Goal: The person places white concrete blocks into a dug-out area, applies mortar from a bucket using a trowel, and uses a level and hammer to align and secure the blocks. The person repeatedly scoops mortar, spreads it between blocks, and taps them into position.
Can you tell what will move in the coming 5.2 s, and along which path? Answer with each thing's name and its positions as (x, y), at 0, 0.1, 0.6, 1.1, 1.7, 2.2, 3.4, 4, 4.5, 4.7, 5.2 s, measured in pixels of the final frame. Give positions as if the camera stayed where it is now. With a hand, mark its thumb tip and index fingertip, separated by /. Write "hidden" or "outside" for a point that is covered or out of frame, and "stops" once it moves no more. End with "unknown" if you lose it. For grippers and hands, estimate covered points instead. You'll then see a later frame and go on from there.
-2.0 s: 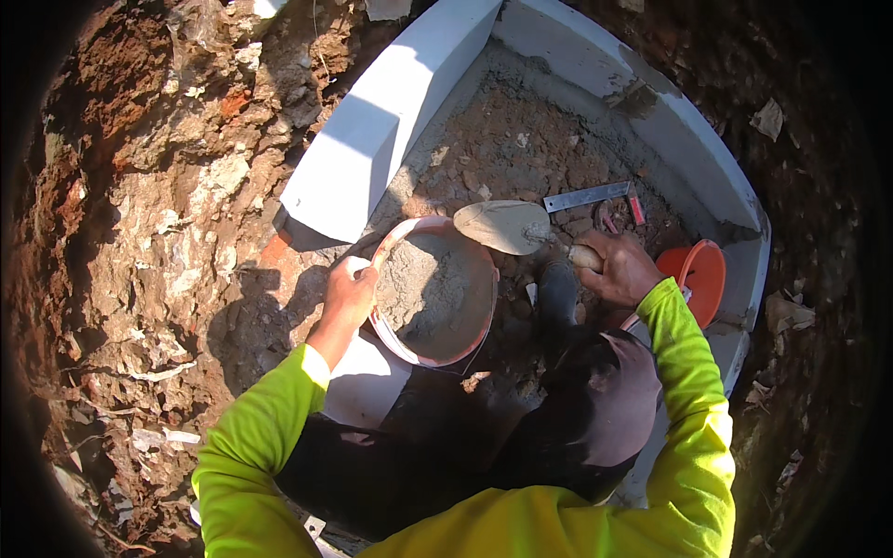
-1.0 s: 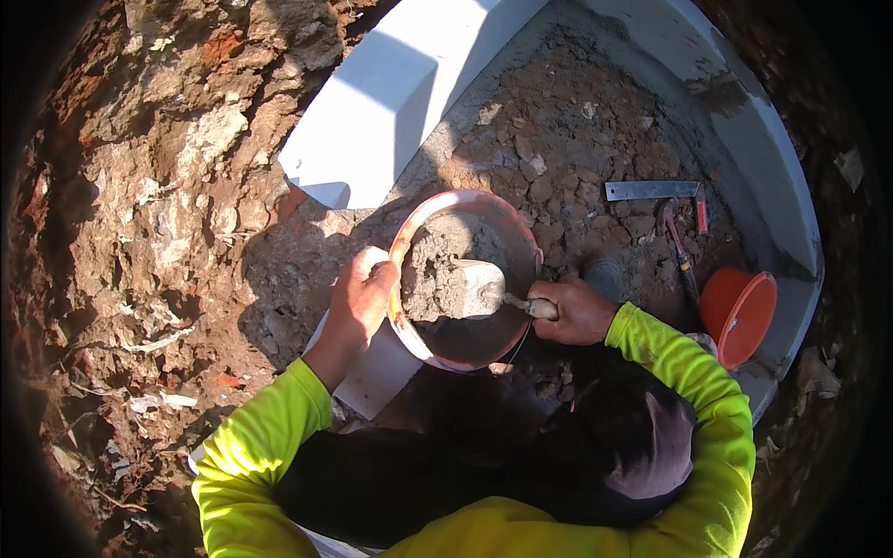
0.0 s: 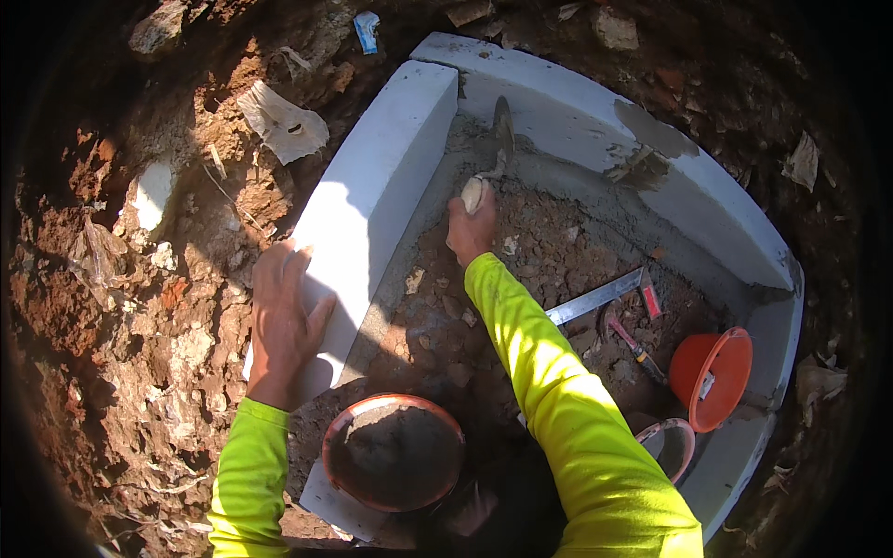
wooden-handled mortar trowel: (498, 153) (502, 169) (495, 150) (476, 101) (458, 160) (459, 161) (431, 366) (398, 467) (442, 382) (585, 255) (486, 177)
left hand: (325, 302)/(307, 260) (339, 285)/(319, 234) (344, 280)/(327, 237) (348, 273)/(327, 231) (342, 282)/(325, 239) (341, 279)/(323, 237) (347, 266)/(327, 227) (286, 353)/(265, 321) (295, 369)/(259, 326) (302, 375)/(261, 327) (300, 387)/(274, 356)
right hand: (461, 208)/(486, 189) (469, 219)/(484, 199) (526, 160)/(525, 157) (514, 110)/(508, 97) (474, 165)/(453, 174) (463, 170)/(447, 188) (493, 383)/(480, 365) (435, 482)/(435, 472) (490, 433)/(476, 417) (549, 314)/(553, 290) (475, 222)/(476, 215)

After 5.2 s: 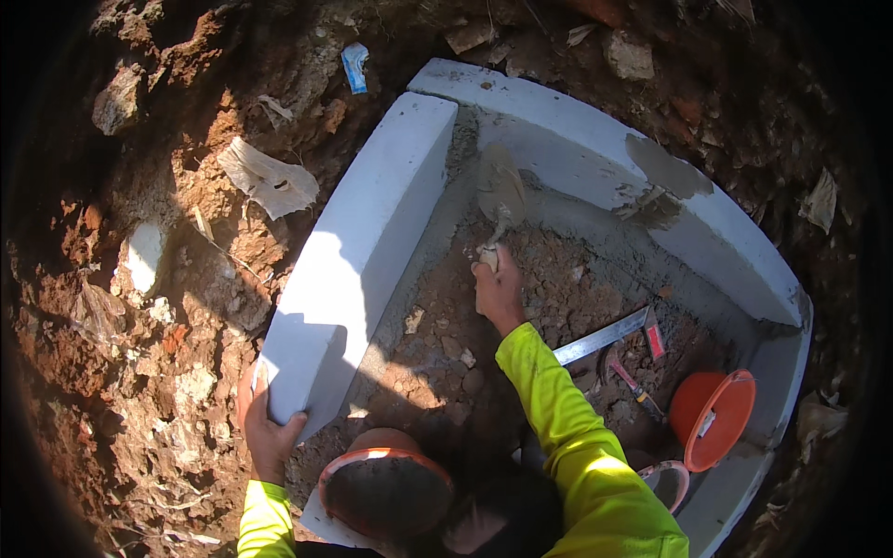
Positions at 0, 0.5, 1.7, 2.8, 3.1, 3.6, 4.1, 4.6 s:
wooden-handled mortar trowel: (500, 212) (446, 192) (474, 291) (415, 521) (524, 237) (541, 183) (551, 142) (508, 210)
left hand: (304, 418)/(280, 386) (303, 412)/(263, 362) (300, 419)/(269, 378) (331, 481)/(336, 489) (330, 483)/(334, 493) stops
right hand: (486, 260)/(487, 251) (442, 208)/(439, 213) (493, 347)/(498, 327) (477, 532)/(466, 521) (539, 275)/(547, 280) (566, 206)/(568, 196) (564, 182)/(571, 171) (526, 207)/(515, 225)

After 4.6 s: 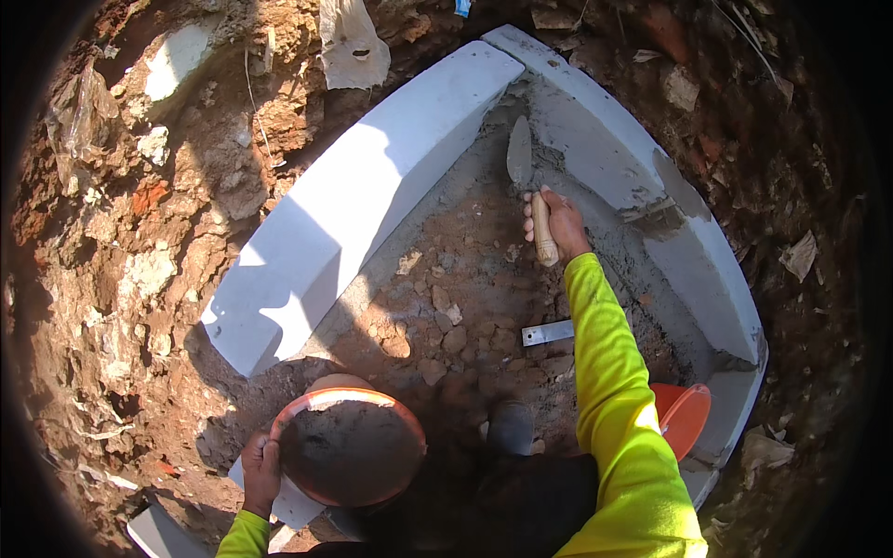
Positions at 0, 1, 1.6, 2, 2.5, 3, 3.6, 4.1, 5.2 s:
wooden-handled mortar trowel: (526, 181) (437, 360) (374, 496) (501, 311) (440, 268) (251, 432) (250, 510) (523, 311) (336, 356)
faded orange bucket of mortar: (347, 444) (358, 444) (343, 462) (296, 474) (208, 489) (207, 502) (202, 491) (212, 477) (210, 480)
left hand: (272, 441)/(274, 453) (305, 446)/(294, 457) (295, 455)/(293, 469) (249, 476)/(247, 468) (185, 519)/(169, 489) (195, 505)/(198, 521) (162, 491)/(169, 486) (168, 492)/(173, 473) (167, 500)/(168, 480)
right hand: (545, 183)/(528, 197) (474, 414)/(478, 395) (411, 517)/(414, 517) (455, 355)/(464, 344) (455, 286)/(446, 292) (303, 463)/(286, 448) (302, 545)/(293, 534) (446, 317)/(461, 311) (340, 360)/(341, 364)

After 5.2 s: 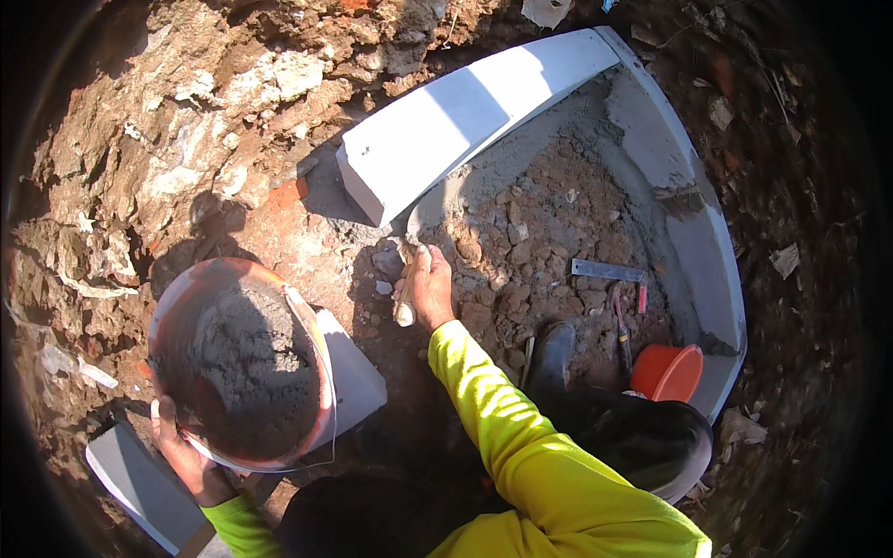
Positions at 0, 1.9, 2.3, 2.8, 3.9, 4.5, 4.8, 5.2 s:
wooden-handled mortar trowel: (413, 244) (600, 123) (620, 131) (580, 140) (549, 155) (465, 219) (436, 258) (465, 249)
faded orange bucket of mortar: (241, 365) (228, 367) (222, 381) (212, 385) (217, 386) (224, 375) (230, 373) (239, 377)
left hand: (162, 401)/(166, 376) (157, 401)/(162, 382) (163, 410)/(167, 393) (170, 411)/(173, 403) (170, 416)/(174, 397) (169, 410)/(166, 389) (174, 415)/(173, 395) (183, 423)/(178, 399)
right hand: (419, 246)/(413, 254) (556, 158)/(557, 151) (622, 158)/(627, 160) (570, 170)/(571, 163) (536, 174)/(529, 176) (445, 239)/(437, 237) (430, 292)/(424, 285) (458, 277)/(455, 273)

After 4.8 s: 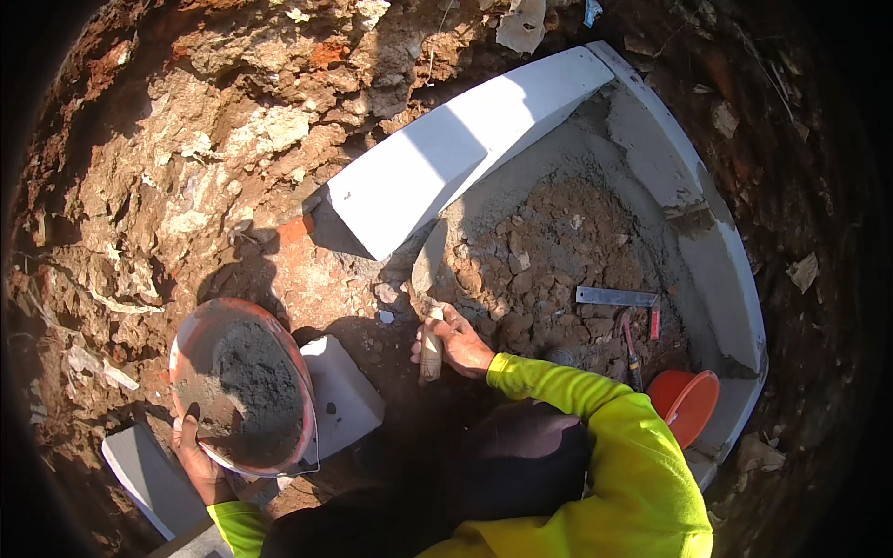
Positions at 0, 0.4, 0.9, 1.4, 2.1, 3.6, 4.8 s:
wooden-handled mortar trowel: (426, 290) (455, 280) (281, 318) (329, 432) (447, 270) (463, 369) (463, 369)
red claw hammer: (631, 347) (631, 347) hidden hidden hidden (632, 354) (418, 165)
left hand: (188, 418)/(189, 401) (194, 425)/(191, 404) (224, 400)/(225, 424) (208, 398)/(212, 413) (193, 420)/(195, 403) (224, 343)/(212, 293) (399, 233)/(336, 204)
right hand: (427, 320)/(423, 314) (454, 307)/(452, 303) (355, 325)/(344, 309) (414, 439)/(402, 430) (498, 284)/(490, 266) (595, 341)/(599, 331) (468, 209)/(439, 154)

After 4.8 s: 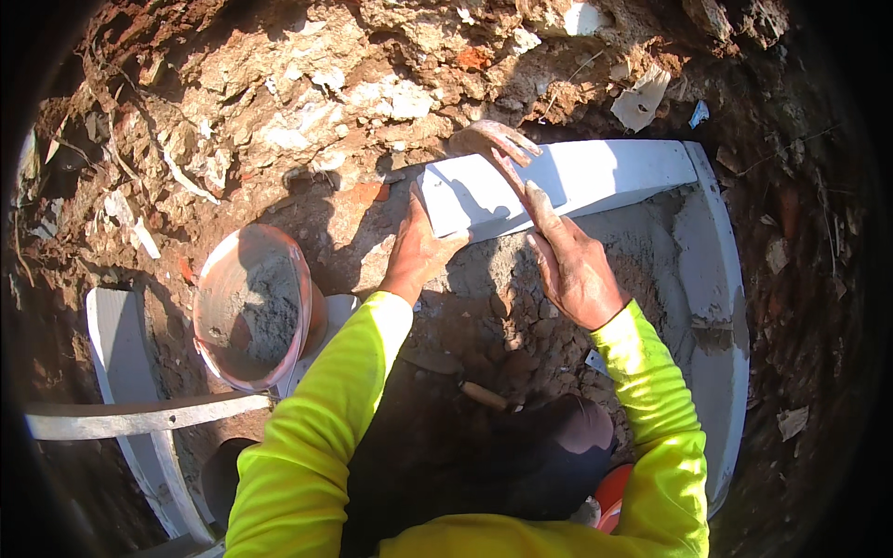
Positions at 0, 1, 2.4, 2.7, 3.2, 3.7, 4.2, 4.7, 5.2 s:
red claw hammer: (522, 188) (499, 176) (571, 195) (664, 198) (662, 170) (701, 186) (706, 178) (707, 206) (589, 331)
left hand: (463, 238)/(419, 189) (449, 233)/(426, 197) (452, 231)/(426, 181) (451, 228)/(437, 168) (449, 226)/(433, 166) (449, 227)/(433, 165) (456, 232)/(445, 168) (448, 224)/(437, 166) (425, 193)/(431, 139)
right hand: (535, 242)/(533, 187) (514, 226)/(507, 170) (569, 236)/(574, 189) (642, 230)/(661, 197) (648, 197)/(659, 166) (684, 202)/(696, 182) (700, 191)/(706, 174) (689, 223)/(703, 207) (626, 399)/(633, 392)

